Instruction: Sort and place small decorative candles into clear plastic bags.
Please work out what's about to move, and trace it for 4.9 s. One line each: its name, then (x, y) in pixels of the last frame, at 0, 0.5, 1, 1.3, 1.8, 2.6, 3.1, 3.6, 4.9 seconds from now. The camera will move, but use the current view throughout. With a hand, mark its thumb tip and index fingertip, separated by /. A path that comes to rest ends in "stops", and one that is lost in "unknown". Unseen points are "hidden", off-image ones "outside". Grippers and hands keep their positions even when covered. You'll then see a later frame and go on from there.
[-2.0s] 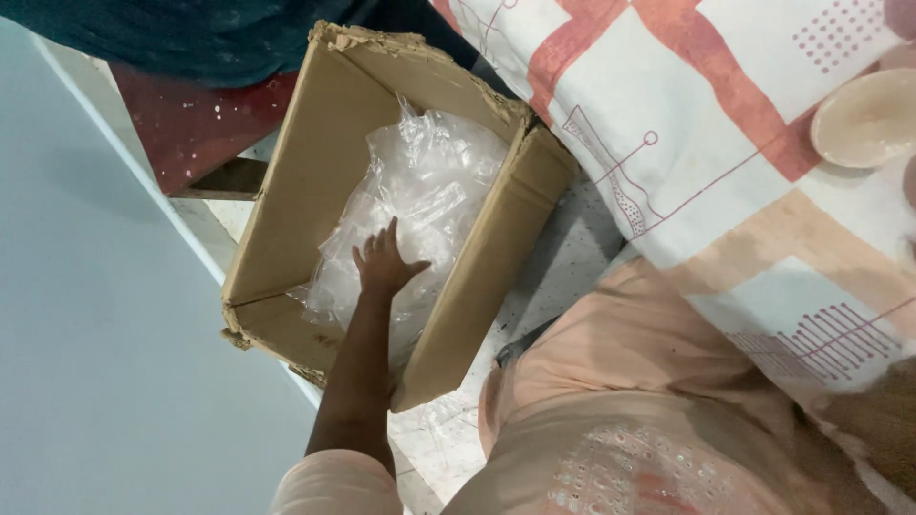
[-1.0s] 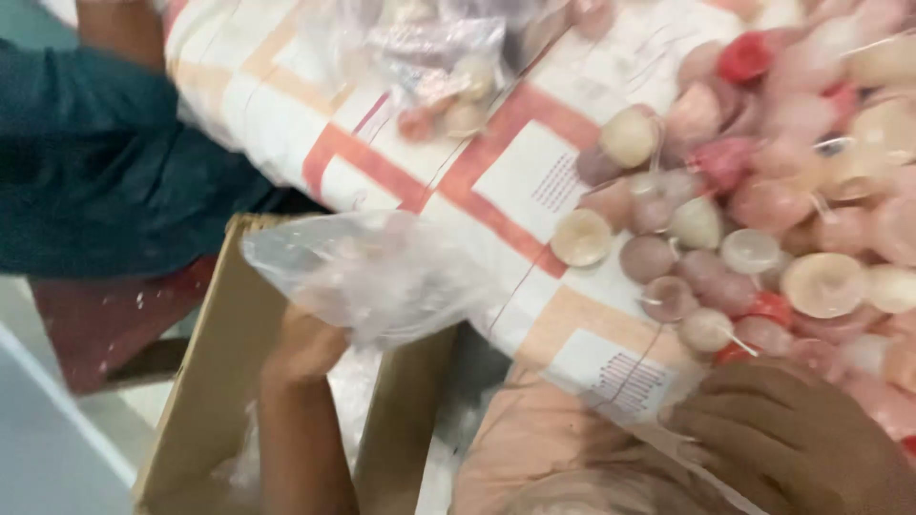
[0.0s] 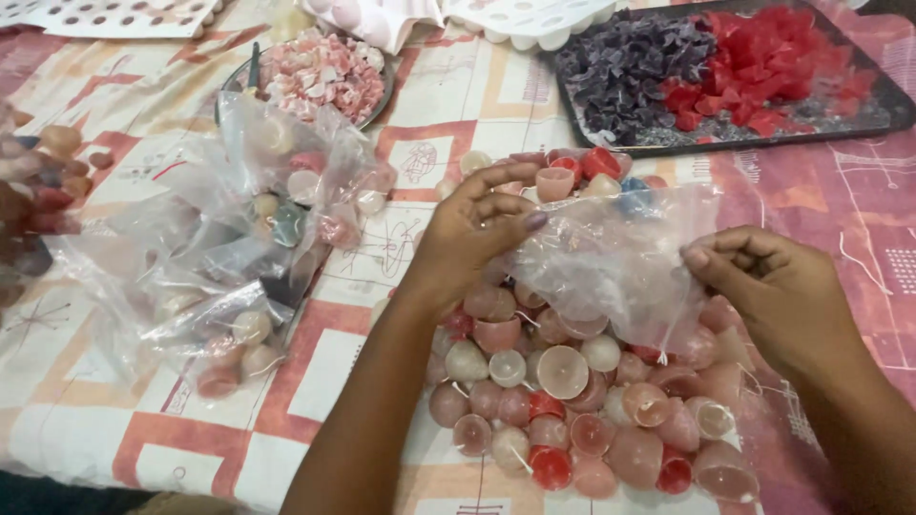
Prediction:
clear plastic zip bag: (613, 260) (612, 257) (605, 245) (592, 244) (644, 205) (630, 216) (649, 242) (650, 242) (658, 214)
grey cup-shaped candle: hidden hidden hidden hidden hidden (618, 310) hidden hidden (700, 290)
left hand: (540, 230)/(540, 177) (539, 237)/(512, 165) (515, 230)/(464, 144) (463, 188)/(430, 150) (667, 283)/(655, 232) (571, 244)/(604, 212) (683, 372)/(703, 310) (624, 281)/(652, 247) (573, 225)/(641, 162)
right hand: (698, 256)/(692, 256) (701, 246)/(695, 257) (708, 241)/(711, 248) (699, 246)/(694, 253) (695, 231)/(697, 247) (657, 304)/(658, 309) (638, 359)/(620, 302) (689, 317)/(675, 286) (736, 295)/(707, 258)

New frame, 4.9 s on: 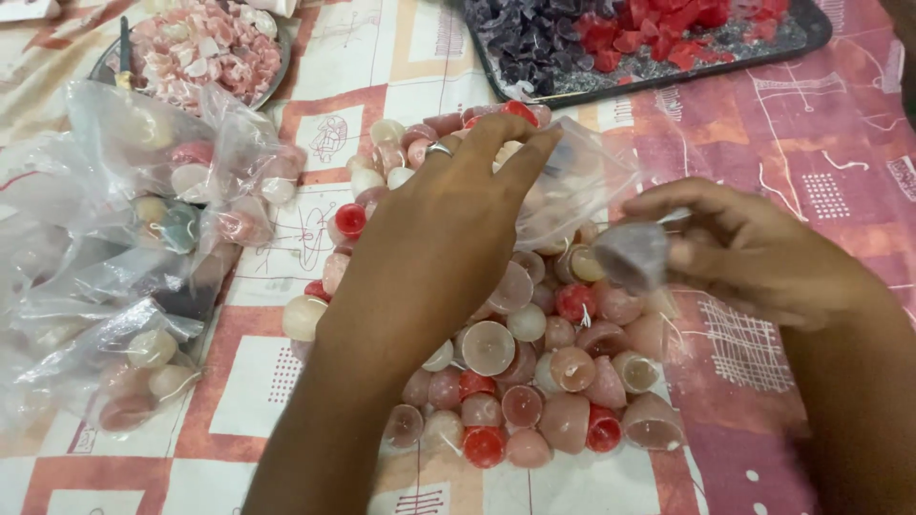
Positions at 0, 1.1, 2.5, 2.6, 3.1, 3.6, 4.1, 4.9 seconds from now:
clear plastic zip bag: (570, 186) (554, 151) (541, 200) (541, 197) (538, 201) (517, 155) (499, 147) (506, 193)
grey cup-shaped candle: (630, 255) hidden (518, 193) (519, 191) (516, 193) hidden hidden (492, 209)
dusty pink cup-shaped candle: (646, 336) (646, 336) (645, 328) (649, 331) (683, 359) hidden hidden hidden
left hand: (481, 206)/(545, 127) (516, 206)/(552, 132) (453, 214)/(512, 138) (455, 216)/(506, 140) (442, 223)/(501, 139) (456, 231)/(502, 140) (451, 217)/(483, 149) (440, 201)/(480, 128)
right hand: (665, 257)/(636, 218) (514, 200)/(498, 180) (660, 353)/(643, 322) (682, 367)/(672, 332) (700, 394)/(678, 326) (510, 238)/(500, 214) (493, 206)/(498, 204) (555, 186)/(530, 171)

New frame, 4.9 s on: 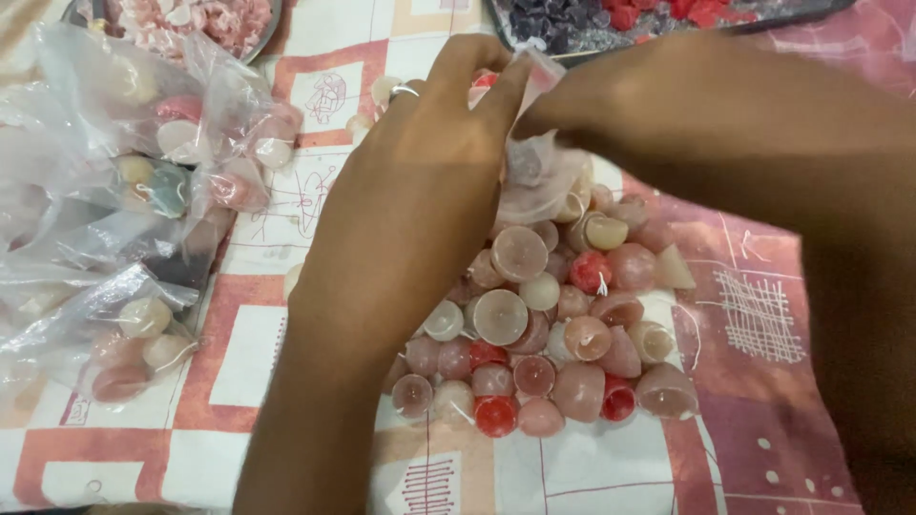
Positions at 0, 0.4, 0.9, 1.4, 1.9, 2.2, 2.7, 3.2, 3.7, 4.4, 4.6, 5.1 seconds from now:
clear plastic zip bag: (541, 143) (543, 144) (547, 137) (549, 137) (557, 140) (556, 143) (555, 147) (549, 153) (565, 109) (554, 159) (569, 164) (569, 164)
pale mauve cup-shaped candle: (518, 253) (518, 253) (518, 253) (518, 253) (518, 253) (518, 253) (524, 258) (635, 215) hidden hidden hidden hidden
left hand: (467, 153)/(514, 67) (465, 161)/(512, 70) (476, 152)/(513, 65) (451, 161)/(516, 58) (451, 169)/(519, 65) (463, 167)/(517, 67) (470, 176)/(526, 66) (455, 204)/(519, 78) (491, 208)/(548, 79) (486, 197)/(540, 84) (483, 197)/(539, 83) (485, 218)/(531, 102)
right hand: (585, 141)/(557, 125) (643, 126)/(632, 107) (621, 177)/(620, 164) (612, 266)/(588, 246) (677, 248)/(651, 224) (675, 187)/(678, 167) (540, 302)/(545, 250) (641, 223)/(615, 185) (543, 222)/(542, 176) (543, 204)/(540, 167) (572, 316)/(539, 283) (523, 348)/(500, 306)

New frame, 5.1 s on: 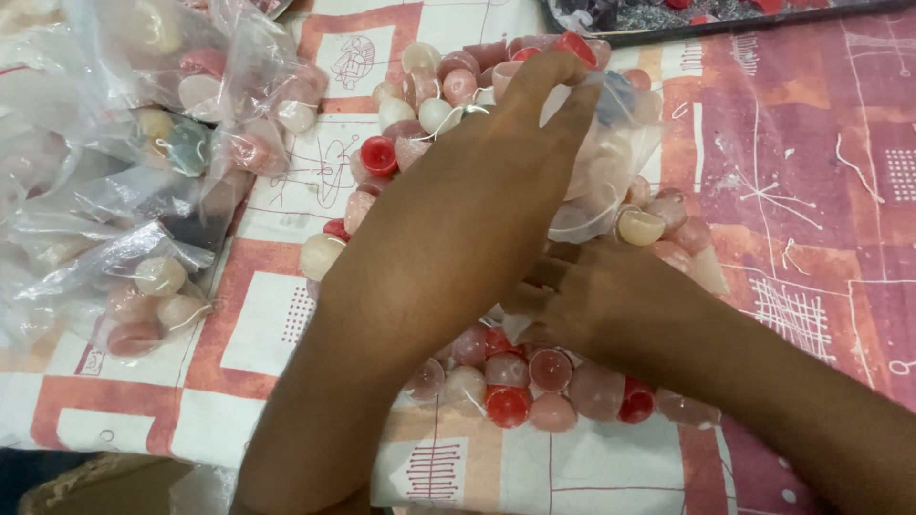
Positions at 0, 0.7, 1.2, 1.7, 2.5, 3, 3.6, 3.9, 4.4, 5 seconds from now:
clear plastic zip bag: (604, 154) (603, 155) (604, 106) (604, 108) (613, 79) (613, 54) (592, 141) (578, 144) (572, 142) (572, 135)
cream cup-shaped candle: (521, 308) (614, 312) hidden hidden hidden hidden hidden hidden hidden hidden
left hand: (510, 205)/(571, 85) (506, 208)/(574, 80) (516, 214)/(582, 93) (514, 212)/(594, 89) (498, 35)/(472, 35) (570, 22)/outside (538, 216)/(544, 188) (543, 193)/(532, 178) (539, 183)/(543, 156) (571, 213)/(577, 162)
right hand: (535, 341)/(516, 297) (623, 358)/(577, 307) (547, 201)/(541, 182) (546, 188)/(534, 180) (748, 44)/outside (769, 9)/outside (679, 205)/(691, 170) (664, 185)/(660, 158) (643, 189)/(654, 163) (621, 190)/(620, 178)

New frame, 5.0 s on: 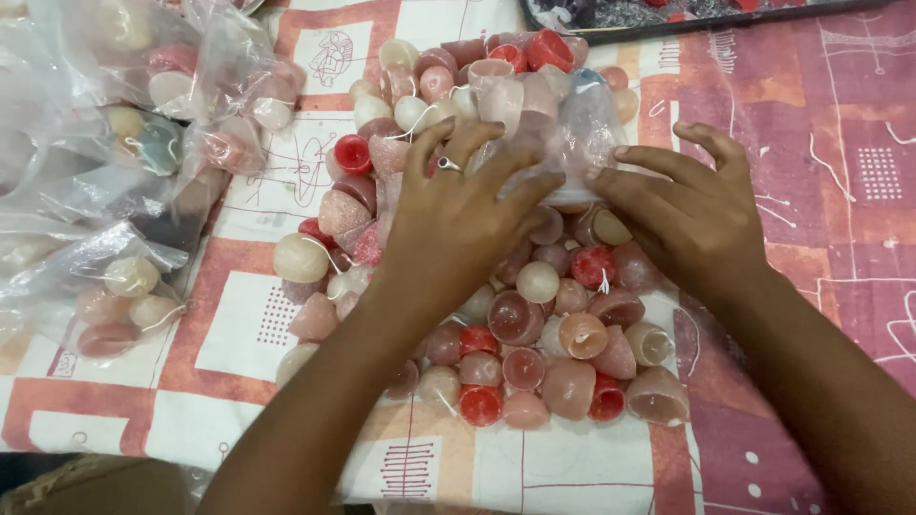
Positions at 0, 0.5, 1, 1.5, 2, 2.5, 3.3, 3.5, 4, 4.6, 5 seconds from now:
clear plastic zip bag: (551, 140) (554, 137) (548, 144) (551, 142) (553, 141) (556, 136) (173, 78) (181, 77) (187, 73) (203, 78) (99, 86)
grey cup-shaped candle: hidden hidden hidden hidden hidden hidden (225, 75) (236, 83) (246, 82) (257, 80) (169, 76)
left hand: (545, 220)/(550, 168) (533, 194)/(531, 174) (527, 173)/(538, 154) (522, 193)/(535, 175) (530, 193)/(536, 173) (525, 187)/(544, 164) (120, 96)/(125, 107) (134, 86)/(102, 46) (237, 94)/(209, 45) (138, 83)/(97, 43) outside
right hand: (600, 196)/(598, 183) (613, 189)/(619, 166) (584, 205)/(590, 171) (589, 199)/(592, 178) (586, 196)/(588, 177) (589, 190)/(591, 159) (627, 180)/(629, 156) (623, 186)/(624, 162) (628, 198)/(626, 172) (632, 208)/(621, 180) (626, 208)/(619, 182)

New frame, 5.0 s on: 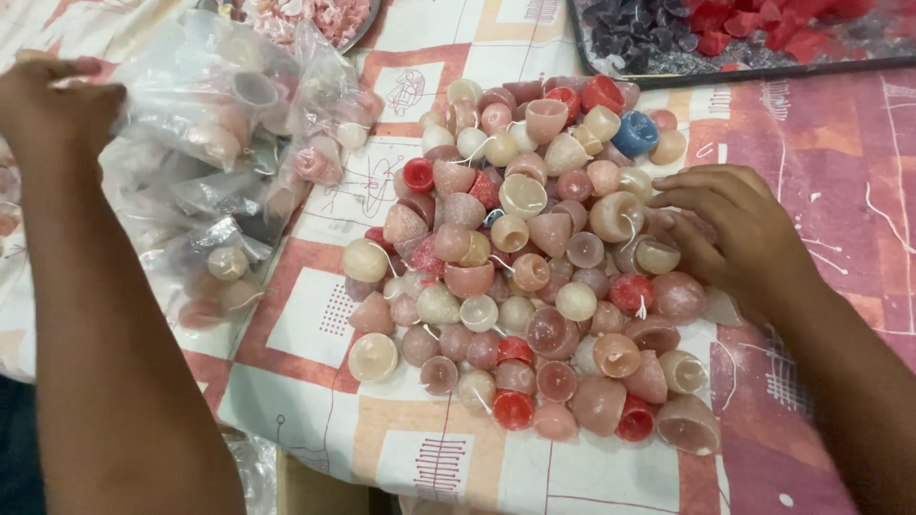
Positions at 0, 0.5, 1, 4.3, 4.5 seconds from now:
clear plastic zip bag: (200, 97) (168, 113) (206, 137) hidden (186, 115)
grey cup-shaped candle: (258, 90) (225, 110) hidden hidden (217, 93)
left hand: (125, 97)/(96, 74) (73, 102)/(55, 79) (215, 99)/(187, 73) (239, 163)/(219, 160) (557, 168)/(550, 161)
right hand: (666, 228)/(661, 203) (665, 228)/(657, 202) (664, 230)/(658, 205) (676, 283)/(658, 260) (672, 266)/(658, 238)

